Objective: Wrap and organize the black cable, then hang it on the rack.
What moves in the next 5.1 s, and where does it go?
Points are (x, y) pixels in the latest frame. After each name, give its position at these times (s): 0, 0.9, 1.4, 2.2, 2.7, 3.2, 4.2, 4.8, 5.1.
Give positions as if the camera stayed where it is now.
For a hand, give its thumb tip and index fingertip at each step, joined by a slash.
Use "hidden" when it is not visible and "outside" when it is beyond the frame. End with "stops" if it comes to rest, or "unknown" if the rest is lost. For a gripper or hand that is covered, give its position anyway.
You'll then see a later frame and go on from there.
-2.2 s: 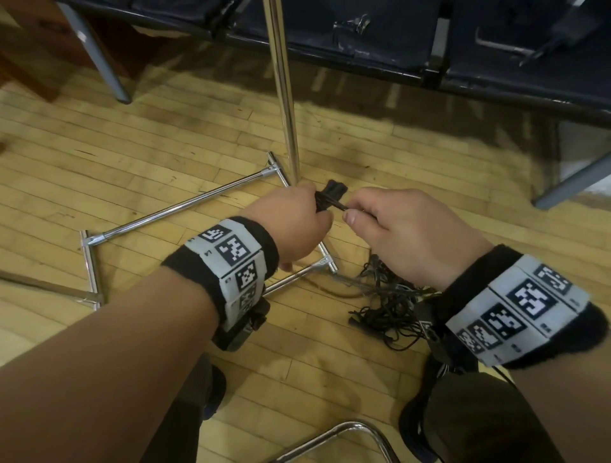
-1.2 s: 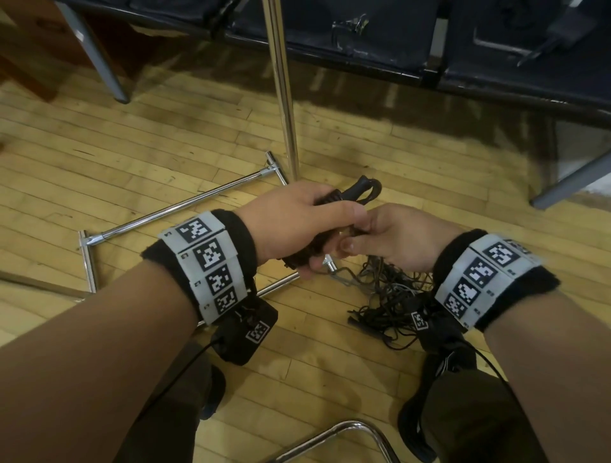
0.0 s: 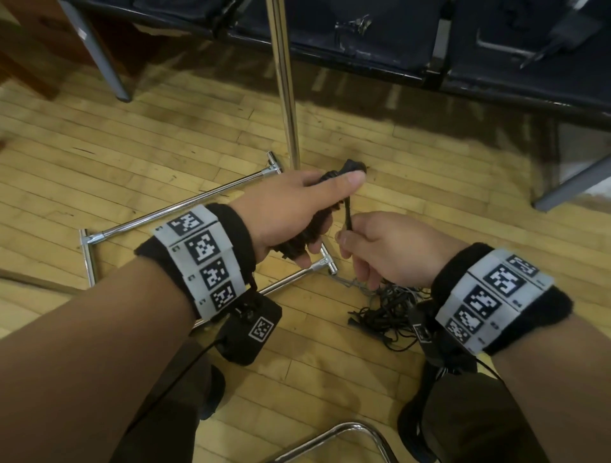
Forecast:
black jump rope cable: (317, 218) (322, 213) (307, 218) (349, 273) (323, 223) (321, 220) (318, 204) (316, 209) (316, 218)
left hand: (361, 182)/(343, 206) (330, 219)/(326, 221) (349, 179)/(338, 195) (356, 293)/(336, 294) (353, 199)/(347, 193) (347, 166)/(344, 193) (329, 156)/(339, 167) (334, 159)/(340, 169) (336, 169)/(339, 184)
right hand: (337, 231)/(344, 255) (335, 216)/(345, 228) (337, 221)/(342, 241) (354, 238)/(342, 234) (366, 192)/(346, 185) (349, 201)/(343, 197) (363, 170)/(357, 156) (364, 169)/(354, 161) (357, 181)/(346, 176)

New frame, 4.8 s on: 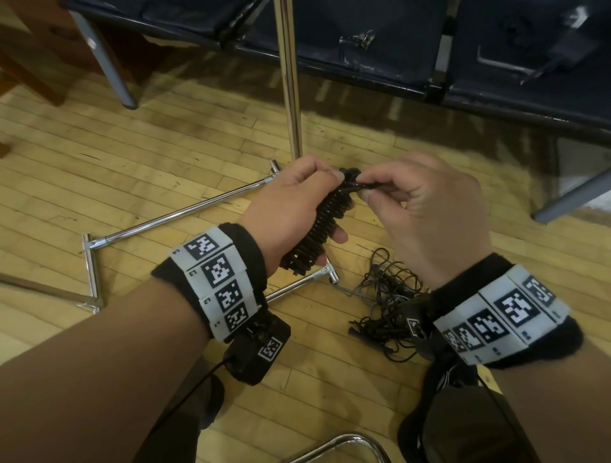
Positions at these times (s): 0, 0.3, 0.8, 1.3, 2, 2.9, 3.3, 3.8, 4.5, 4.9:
black jump rope cable: (322, 223) (321, 232) (325, 238) (327, 242) (352, 185) (355, 219) (355, 219) (363, 211) (360, 224) (360, 230)
left hand: (339, 175)/(345, 185) (342, 184)/(344, 199) (341, 187)/(347, 202) (348, 188)/(351, 203) (372, 183)/(359, 169) (351, 174)/(366, 177) (349, 191)/(348, 185) (343, 187)/(350, 183) (347, 182)/(347, 179) (345, 185)/(344, 180)
right hand: (369, 185)/(360, 177) (361, 197)/(351, 192) (363, 195)/(355, 196) (358, 204)/(351, 202) (376, 188)/(373, 183) (385, 189)/(380, 184) (383, 185)/(376, 180) (374, 175)/(362, 166) (358, 181)/(344, 181) (365, 173)/(351, 172)

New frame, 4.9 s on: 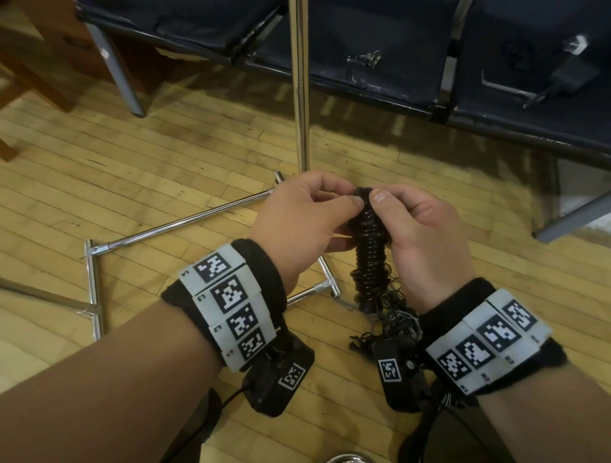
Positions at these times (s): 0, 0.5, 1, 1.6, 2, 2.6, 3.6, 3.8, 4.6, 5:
black jump rope cable: (369, 250) (359, 248) (356, 251) (350, 269) (358, 275) (359, 240) (342, 238) (346, 236) (366, 270) (373, 273)
left hand: (355, 205)/(355, 199) (342, 205)/(347, 198) (343, 205)/(347, 196) (336, 219)/(333, 222) (330, 217)/(333, 223) (326, 222)/(325, 221) (314, 227)/(314, 215) (318, 225)/(319, 216) (329, 219)/(324, 198) (338, 219)/(336, 215)
right hand: (376, 195)/(362, 192) (372, 198)/(360, 195) (375, 199)/(367, 190) (345, 218)/(340, 203) (333, 223)/(326, 195) (330, 245)/(329, 215) (314, 254)/(320, 218) (317, 249)/(328, 208) (332, 248)/(327, 221) (335, 242)/(328, 231)

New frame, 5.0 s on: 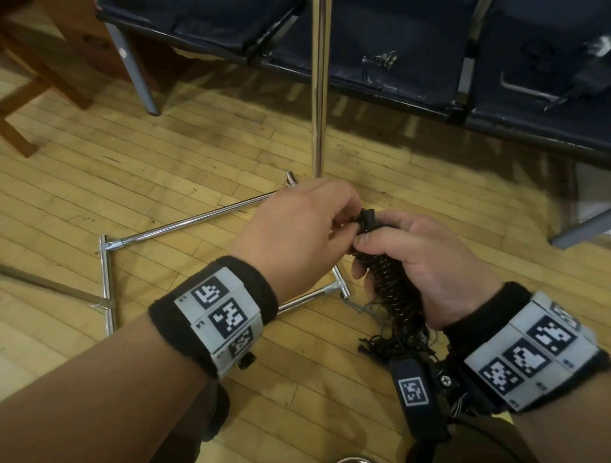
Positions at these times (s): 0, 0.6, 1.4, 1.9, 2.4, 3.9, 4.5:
black jump rope cable: (391, 277) (405, 287) (374, 258) (356, 266) (362, 244) (335, 258) (209, 248)
left hand: (357, 221)/(356, 217) (361, 228)/(355, 231) (339, 222)/(346, 231) (339, 247)/(337, 260) (371, 237)/(348, 254) (312, 197)/(319, 184) (209, 119)/(196, 71)
right hand: (353, 244)/(346, 233) (367, 247)/(353, 238) (354, 251)/(347, 234) (345, 265)/(347, 236) (334, 257)/(346, 240) (328, 239)/(325, 223) (187, 156)/(176, 203)

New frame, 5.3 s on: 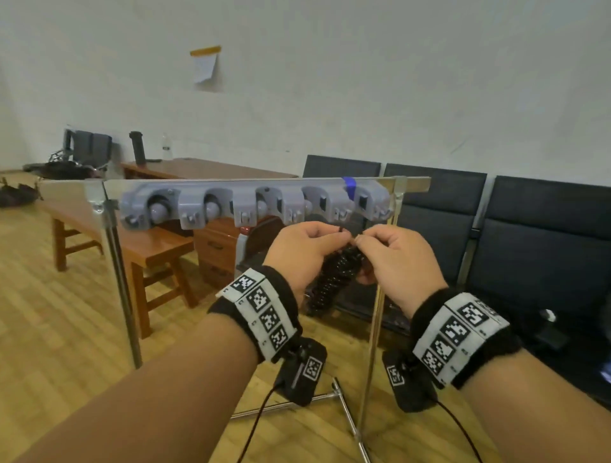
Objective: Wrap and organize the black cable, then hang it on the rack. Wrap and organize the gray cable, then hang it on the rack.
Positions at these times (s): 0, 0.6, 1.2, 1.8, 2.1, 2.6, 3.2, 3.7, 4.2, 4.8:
black jump rope cable: (334, 277) (377, 261) stops
gray jump rope cable: outside outside outside outside outside outside outside outside (512, 399) (506, 361)
left hand: (345, 236)/(349, 237) (380, 223)/(381, 222) (378, 229)/(379, 231) (408, 320)/(410, 326) (475, 445)/(472, 447) outside outside outside outside/(537, 404) (531, 393)/(525, 409)
right hand: (358, 234)/(348, 249) (388, 217)/(382, 231) (388, 225)/(379, 235) (458, 326)/(450, 332) (504, 425)/(512, 443) outside outside outside (537, 386)/(523, 407) (586, 427)/(581, 437)

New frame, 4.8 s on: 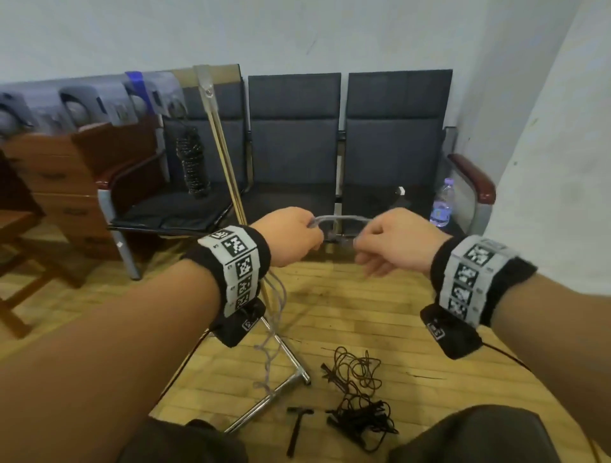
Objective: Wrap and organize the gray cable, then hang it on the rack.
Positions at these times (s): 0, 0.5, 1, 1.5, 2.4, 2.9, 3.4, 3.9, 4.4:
gray jump rope cable: (329, 221) (319, 238) (322, 264) (322, 235) (321, 243) (278, 317) (291, 318) (295, 313) (291, 323)
left hand: (321, 231)/(316, 243) (296, 261)/(286, 271) (319, 263)/(313, 270) (288, 259)/(275, 270) (266, 279)/(258, 292) (277, 276)/(280, 284) (281, 278)/(286, 279) (304, 309)/(303, 317) (291, 313)/(288, 320)
right hand: (355, 241)/(356, 250) (349, 224)/(352, 239) (324, 289)/(316, 251) (372, 215)/(373, 232) (384, 213)/(386, 229) (286, 336)/(286, 325) (287, 316)/(283, 322) (301, 281)/(296, 284) (289, 307)/(277, 299)

